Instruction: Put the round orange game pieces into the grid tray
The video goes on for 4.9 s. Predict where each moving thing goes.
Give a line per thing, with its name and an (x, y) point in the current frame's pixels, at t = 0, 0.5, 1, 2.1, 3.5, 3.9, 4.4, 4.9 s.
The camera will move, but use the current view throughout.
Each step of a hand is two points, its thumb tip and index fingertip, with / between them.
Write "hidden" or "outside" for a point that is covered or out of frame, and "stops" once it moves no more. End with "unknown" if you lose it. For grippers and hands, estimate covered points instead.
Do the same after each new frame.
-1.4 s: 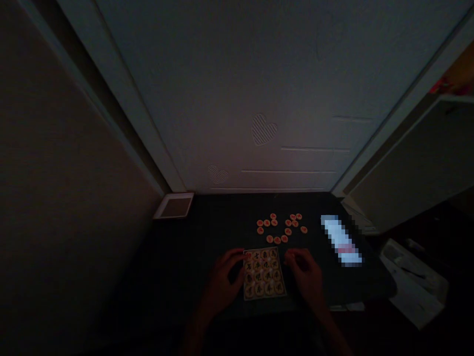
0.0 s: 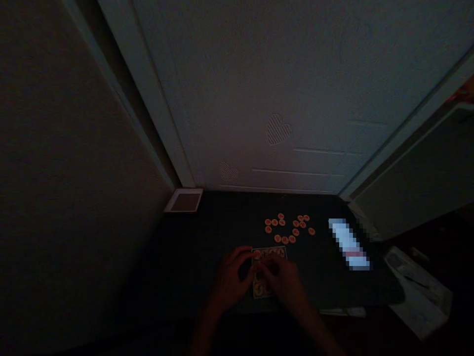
round orange game piece: (300, 219) (300, 219) (300, 219) (300, 219) (295, 211) (289, 208) (287, 248) (290, 252)
left hand: (252, 267)/(257, 255) (252, 266)/(258, 256) (254, 266)/(259, 258) (254, 254)/(257, 244) (297, 213)/(298, 212) (292, 210)/(293, 208) (289, 247)/(284, 248) (292, 253)/(291, 249)
right hand: (260, 265)/(259, 268) (261, 268)/(258, 266) (261, 270)/(256, 266) (306, 258)/(302, 255) (313, 260)/(307, 257) (312, 259)/(307, 257) (291, 262)/(291, 253) (294, 257)/(291, 250)

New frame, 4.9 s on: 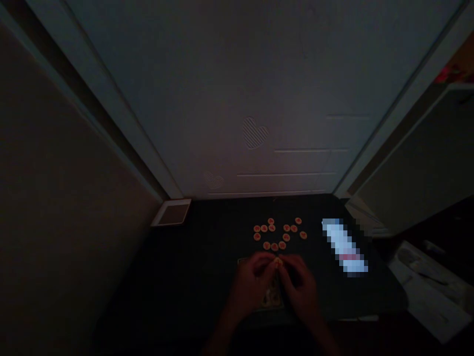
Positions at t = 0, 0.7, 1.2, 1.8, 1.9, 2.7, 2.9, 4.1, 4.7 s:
round orange game piece: (277, 262) (277, 262) (276, 261) (279, 257) (278, 256) (281, 256) (281, 257) (254, 263) (252, 263)
left hand: (276, 264)/(277, 259) (242, 272)/(244, 259) (240, 277)/(242, 261) (243, 287)/(242, 262) (244, 288)/(242, 261) (245, 286)/(243, 262) (246, 286)/(244, 261) (245, 287)/(245, 263) (241, 279)/(248, 266)
right hand: (280, 268)/(278, 259) (279, 267)/(276, 260) (281, 266)/(276, 260) (282, 260)/(277, 258) (282, 260)/(277, 257) (283, 259)/(282, 255) (281, 260)/(281, 254) (255, 263)/(254, 266) (256, 269)/(250, 266)

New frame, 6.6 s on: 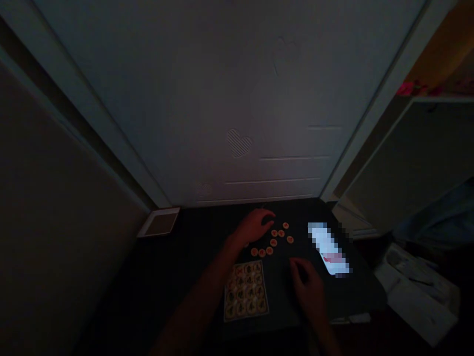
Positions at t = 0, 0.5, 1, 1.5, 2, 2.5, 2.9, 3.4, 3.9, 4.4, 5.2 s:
round orange game piece: (286, 225) (285, 224) (285, 224) (275, 212) (266, 215) (270, 216) (271, 217) (278, 242) (268, 263) (267, 274) (279, 269)
left hand: (272, 223)/(275, 217) (286, 225)/(288, 221) (287, 226)/(290, 223) (277, 216)/(278, 211) (270, 218)/(270, 214) (274, 218)/(273, 215) (276, 221)/(274, 216) (280, 241)/(280, 239) (272, 268)/(275, 260) (267, 275)/(273, 268) (227, 280)/(234, 268)
right hand: (292, 264)/(290, 261) (298, 263)/(295, 262) (299, 263)/(296, 263) (298, 264)/(296, 262) (297, 264)/(295, 262) (297, 264)/(295, 262) (297, 264)/(294, 262) (296, 264)/(293, 261) (273, 270)/(273, 263) (268, 280)/(270, 268) (277, 269)/(277, 263)

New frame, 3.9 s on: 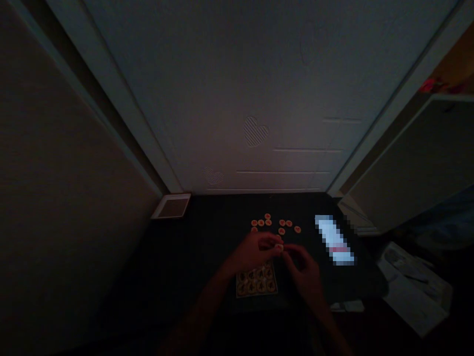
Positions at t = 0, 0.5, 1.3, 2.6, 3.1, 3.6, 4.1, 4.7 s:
round orange game piece: (279, 247) (278, 257) (287, 254) (287, 256) (284, 254) (281, 258) (266, 263) (257, 264)
left hand: (284, 251)/(285, 245) (278, 257)/(283, 252) (238, 261)/(244, 251) (241, 265)/(250, 251) (239, 265)/(246, 250) (239, 263)/(244, 253) stops
right hand: (283, 254)/(282, 248) (278, 262)/(279, 253) (286, 253)/(285, 249) (285, 254)/(285, 254) (288, 252)/(285, 247) (277, 259)/(277, 258) (265, 262)/(263, 262) (257, 267)/(253, 262)

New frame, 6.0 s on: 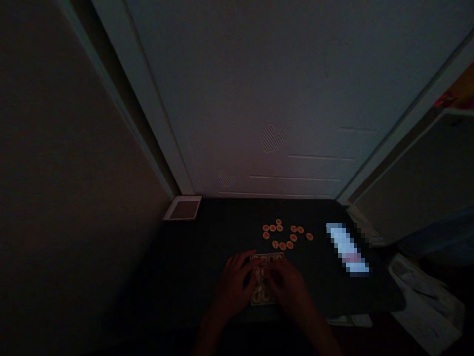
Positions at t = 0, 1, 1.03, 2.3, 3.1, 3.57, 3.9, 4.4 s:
left hand: (253, 272)/(265, 261) (251, 265)/(257, 254) (250, 263)/(256, 253) (274, 229)/(273, 225) (271, 223)/(273, 220) (269, 228)/(268, 227) (266, 226)/(263, 225) (265, 226)/(262, 224)
right hand: (268, 274)/(263, 273) (305, 260)/(303, 255) (306, 260)/(304, 255) (318, 257)/(313, 259) stops

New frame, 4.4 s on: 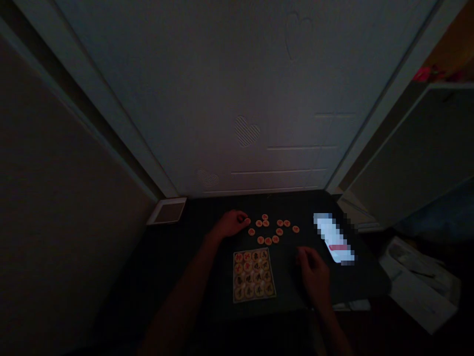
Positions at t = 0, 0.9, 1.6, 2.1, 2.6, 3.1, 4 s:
round orange game piece: (247, 221) (266, 240) (271, 265) (272, 269) (268, 267) (282, 258) (284, 258)
left hand: (250, 223)/(249, 221) (265, 244)/(267, 241) (273, 271)/(274, 260) (273, 272)/(279, 263) (270, 275)/(275, 262) (230, 262)/(234, 250) (233, 268)/(240, 255)
right hand: (301, 249)/(298, 252) (293, 256)/(291, 252) (277, 268)/(274, 265) (278, 270)/(274, 265) (271, 273)/(270, 265) (282, 255)/(282, 250) (287, 254)/(287, 252)

